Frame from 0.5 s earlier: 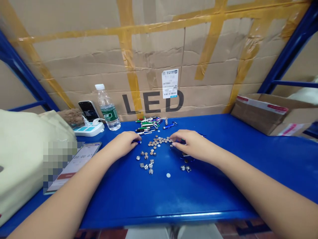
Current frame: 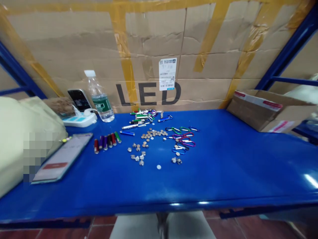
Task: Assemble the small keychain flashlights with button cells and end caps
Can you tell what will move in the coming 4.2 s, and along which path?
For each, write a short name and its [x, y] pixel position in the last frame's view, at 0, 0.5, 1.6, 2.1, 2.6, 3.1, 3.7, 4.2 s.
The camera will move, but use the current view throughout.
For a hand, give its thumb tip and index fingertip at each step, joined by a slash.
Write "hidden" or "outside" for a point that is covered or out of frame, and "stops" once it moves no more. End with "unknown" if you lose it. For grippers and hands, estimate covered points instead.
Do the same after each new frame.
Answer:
blue flashlight body: [128, 133] [128, 133] [146, 130] [151, 135] [145, 130] [145, 130] [148, 130] [147, 128]

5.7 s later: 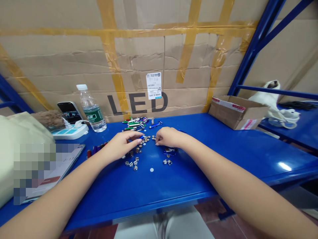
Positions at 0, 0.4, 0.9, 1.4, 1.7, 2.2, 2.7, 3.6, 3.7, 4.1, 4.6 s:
blue flashlight body: [141, 138] [141, 139] [142, 141] [144, 142] [144, 141] [142, 140] [143, 141] [146, 144] [147, 144] [147, 144] [139, 134]
silver end cap: hidden hidden hidden hidden hidden [169, 161] [169, 160] [153, 141] [152, 141] [150, 142] [141, 133]
silver button cell: hidden hidden [156, 139] [151, 138] [147, 139] hidden hidden hidden hidden hidden hidden
left hand: [143, 139]/[145, 136] [143, 141]/[145, 137] [144, 142]/[146, 138] [145, 144]/[147, 139] [146, 145]/[147, 136] [144, 143]/[145, 135] [145, 144]/[146, 136] [147, 148]/[149, 140] [147, 148]/[149, 140] [149, 148]/[150, 140] [142, 137]/[142, 130]
right hand: [158, 145]/[157, 144] [158, 144]/[158, 146] [158, 147]/[157, 147] [152, 139]/[152, 140] [148, 140]/[148, 140] [167, 151]/[165, 149] [170, 161]/[168, 161] [156, 143]/[154, 141] [153, 143]/[152, 142] [151, 144]/[152, 142] [170, 136]/[166, 138]

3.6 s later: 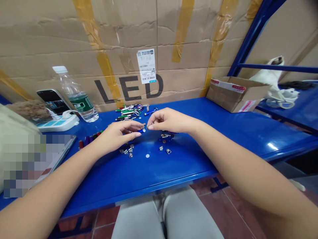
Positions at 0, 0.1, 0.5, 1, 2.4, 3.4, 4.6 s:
blue flashlight body: [140, 131] [141, 131] [141, 131] [132, 121] [137, 129] [139, 127] [139, 124]
silver end cap: [147, 127] [146, 127] [144, 128] [134, 120] [142, 127] [143, 127] hidden
left hand: [142, 134]/[143, 127] [141, 134]/[144, 126] [143, 134]/[145, 127] [135, 124]/[135, 117] [139, 132]/[142, 126] [141, 129]/[144, 126] [142, 127]/[143, 124]
right hand: [150, 128]/[149, 128] [148, 129]/[147, 129] [145, 130]/[146, 128] [166, 122]/[162, 124] [144, 126]/[142, 127] [143, 126]/[146, 129] [144, 121]/[149, 130]

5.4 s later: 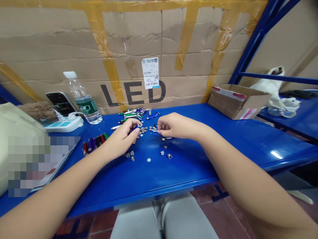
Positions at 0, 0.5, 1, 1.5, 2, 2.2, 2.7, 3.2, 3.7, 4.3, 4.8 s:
blue flashlight body: [135, 128] [138, 127] [133, 129] [136, 130] [137, 131] [138, 129] [130, 112] hidden hidden hidden hidden
green flashlight body: [106, 136] [106, 136] [106, 136] [106, 136] [106, 136] [106, 136] [106, 136] [106, 137] [106, 138] [126, 127] [134, 134]
blue carabiner clip: [156, 133] [147, 128] [145, 132] [147, 130] [144, 128] [144, 127] hidden hidden hidden hidden hidden
left hand: [140, 129]/[142, 126] [146, 128]/[143, 132] [144, 129]/[141, 133] [144, 132]/[142, 135] [146, 134]/[144, 127] [146, 130]/[143, 129] [136, 113]/[137, 111] [138, 113]/[137, 110] [105, 139]/[111, 137] [134, 129]/[134, 127] [138, 138]/[142, 135]
right hand: [162, 133]/[160, 133] [146, 127]/[143, 121] [147, 131]/[146, 132] [149, 131]/[150, 127] [145, 129]/[148, 124] [146, 128]/[149, 123] [162, 111]/[160, 113] [166, 116]/[163, 116] [160, 124]/[157, 126] [141, 137]/[139, 140] [149, 136]/[147, 135]

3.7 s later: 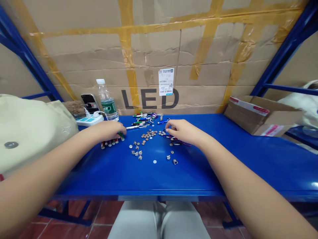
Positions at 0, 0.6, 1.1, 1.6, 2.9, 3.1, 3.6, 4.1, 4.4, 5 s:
green flashlight body: [121, 135] [138, 129] [144, 135] [146, 135] [141, 133] [142, 135] [142, 134] [138, 129] [138, 130] [140, 132]
silver button cell: hidden hidden hidden hidden hidden hidden hidden hidden [144, 144] [147, 130]
left hand: [119, 137]/[124, 136] [145, 131]/[145, 129] [148, 140]/[152, 137] [149, 139]/[152, 137] [144, 136]/[149, 133] [145, 137]/[150, 134] [145, 136]/[150, 133] [141, 131]/[144, 128] [141, 132]/[145, 129] [145, 135]/[147, 132]
right hand: [169, 130]/[166, 131] [151, 139]/[148, 142] [158, 139]/[156, 138] [154, 135]/[154, 132] [154, 133]/[149, 132] [154, 133]/[148, 132] [154, 132]/[152, 129] [149, 140]/[145, 138] [147, 145]/[143, 146] [152, 131]/[148, 131]

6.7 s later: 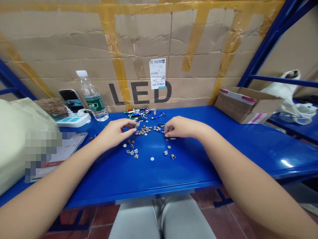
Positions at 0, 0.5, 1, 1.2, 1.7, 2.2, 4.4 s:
green flashlight body: [136, 125] [132, 124] [136, 130] [140, 131] [143, 133] [145, 130] [166, 99]
silver end cap: [133, 141] [133, 141] [144, 128] [144, 129] [147, 132] [149, 130] [173, 100]
left hand: [136, 129]/[137, 127] [133, 127]/[135, 124] [137, 133]/[139, 130] [140, 136]/[143, 132] [143, 135]/[147, 133] [145, 132]/[149, 130] [83, 99]/[59, 98]
right hand: [167, 136]/[166, 137] [141, 148]/[136, 144] [146, 130]/[144, 130] [147, 127]/[146, 127] [150, 133]/[152, 138] [148, 127]/[154, 135] [177, 93]/[178, 107]

